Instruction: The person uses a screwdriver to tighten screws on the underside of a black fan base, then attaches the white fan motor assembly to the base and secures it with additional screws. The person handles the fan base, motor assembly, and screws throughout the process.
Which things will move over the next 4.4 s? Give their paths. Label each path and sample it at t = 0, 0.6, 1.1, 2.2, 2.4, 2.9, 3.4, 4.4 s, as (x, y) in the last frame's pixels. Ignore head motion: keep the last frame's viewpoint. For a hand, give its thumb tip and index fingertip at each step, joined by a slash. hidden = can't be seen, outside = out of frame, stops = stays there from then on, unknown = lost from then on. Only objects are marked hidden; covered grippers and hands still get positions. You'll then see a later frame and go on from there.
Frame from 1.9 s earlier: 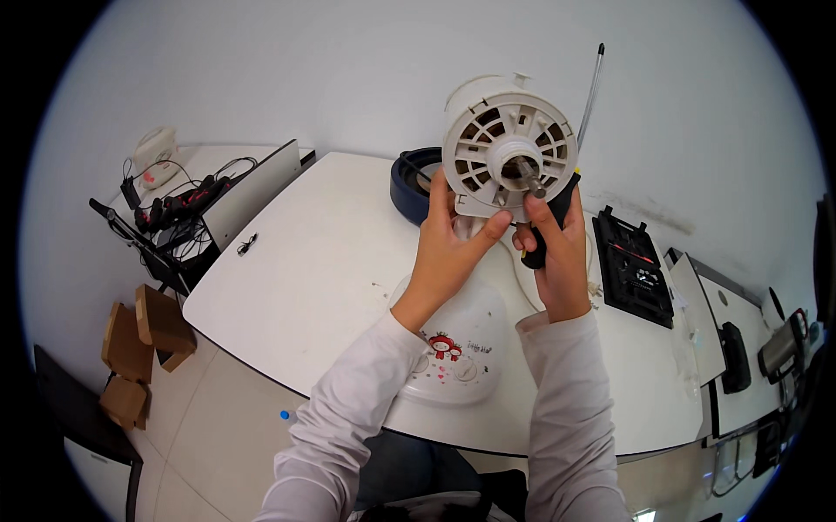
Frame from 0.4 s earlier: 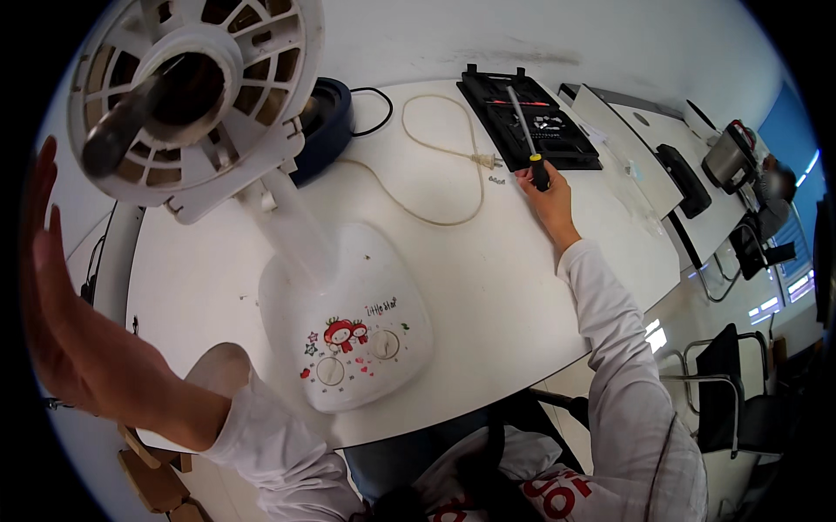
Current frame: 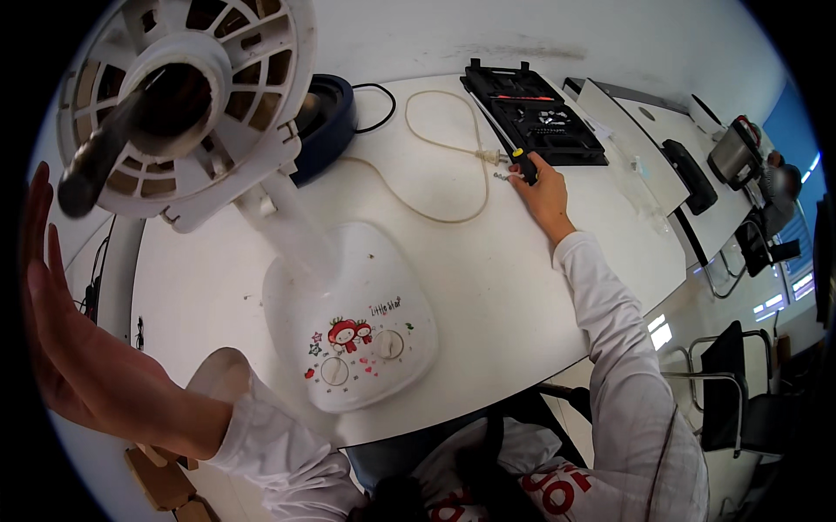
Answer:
black and yellow screwdriver: (517, 153) (568, 143) (487, 303) (451, 393) (466, 388) (463, 382) (482, 382) (516, 348)
small metal screw: hidden hidden (422, 352) (328, 391) (316, 381) (324, 378) (349, 390) (399, 259)
right hand: (514, 177)/(520, 165) (535, 168)/(550, 166) (430, 357)/(459, 333) (444, 417)/(441, 375) (472, 395)/(458, 378) (474, 390)/(452, 373) (495, 388)/(471, 374) (517, 381)/(513, 339)

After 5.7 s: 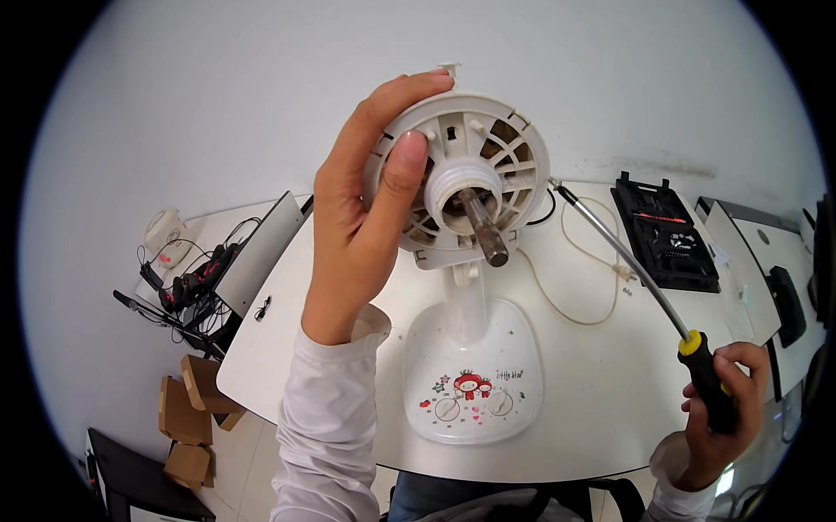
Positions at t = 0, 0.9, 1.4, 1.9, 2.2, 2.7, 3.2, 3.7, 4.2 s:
black and yellow screwdriver: (690, 343) (674, 330) (672, 330) (672, 330) (675, 332) (675, 324) (686, 301) (698, 305) (700, 296)
small metal screw: (553, 181) (514, 168) (503, 171) (502, 166) (500, 164) (497, 168) hidden hidden hidden
left hand: (420, 136)/(441, 94) (420, 104)/(423, 84) (412, 104)/(420, 84) (412, 102)/(420, 82) (407, 104)/(416, 84) (406, 115)/(418, 89) (419, 112)/(427, 89) stops
right hand: (692, 404)/(715, 366) (691, 390)/(710, 351) (684, 394)/(712, 354) (688, 412)/(711, 367) (690, 435)/(706, 401) (716, 441)/(735, 425) unknown

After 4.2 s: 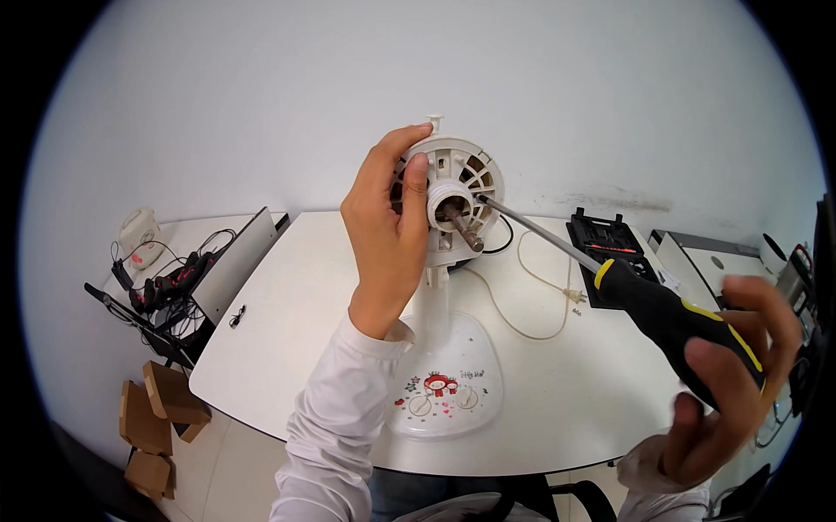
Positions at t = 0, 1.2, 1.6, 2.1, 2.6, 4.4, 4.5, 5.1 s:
black and yellow screwdriver: (605, 274) (584, 301) (591, 302) (597, 298) (589, 297) (589, 298) (599, 293) (597, 294)
left hand: (422, 156)/(426, 136) (630, 415)/(645, 404) (623, 392)/(641, 368) (649, 380)/(671, 360) (641, 375)/(656, 366) (640, 369)/(656, 339) (644, 374)/(664, 340) (638, 376)/(658, 344)
right hand: (669, 395)/(706, 338) (616, 440)/(693, 380) (622, 448)/(677, 410) (632, 484)/(739, 424) (621, 467)/(702, 412) (646, 445)/(693, 377) (650, 426)/(704, 356) (630, 440)/(715, 353)

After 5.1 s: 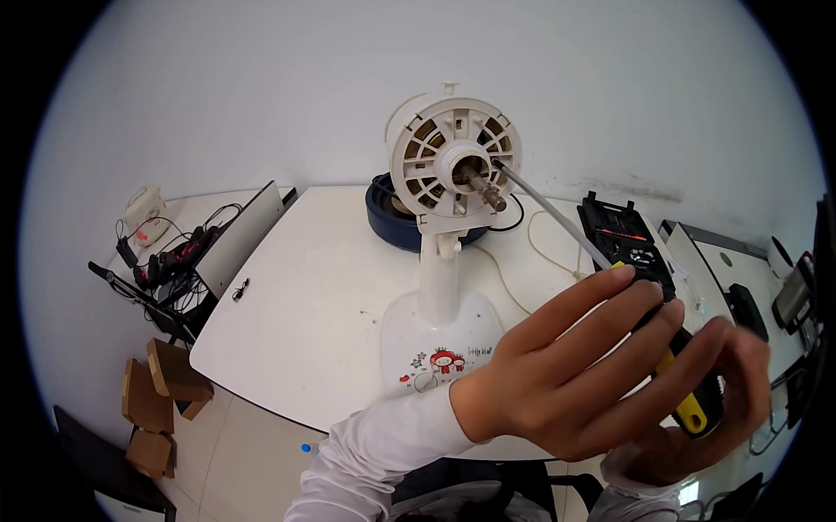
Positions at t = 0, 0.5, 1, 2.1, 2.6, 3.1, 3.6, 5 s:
black and yellow screwdriver: (617, 269) (607, 273) (600, 270) (594, 264) (598, 272) (602, 277) (595, 282) (594, 284)
left hand: (657, 361)/(679, 327) (647, 353)/(660, 323) (635, 362)/(630, 348) (625, 365)/(634, 338) (659, 387)/(666, 372) (651, 402)/(654, 397) (645, 402)/(648, 397) (629, 381)/(654, 396)
right hand: (645, 430)/(735, 342) (634, 440)/(702, 363) (655, 423)/(701, 410) (635, 429)/(689, 419) (634, 416)/(722, 393) (634, 429)/(723, 400) (622, 441)/(718, 400) (628, 432)/(707, 404)

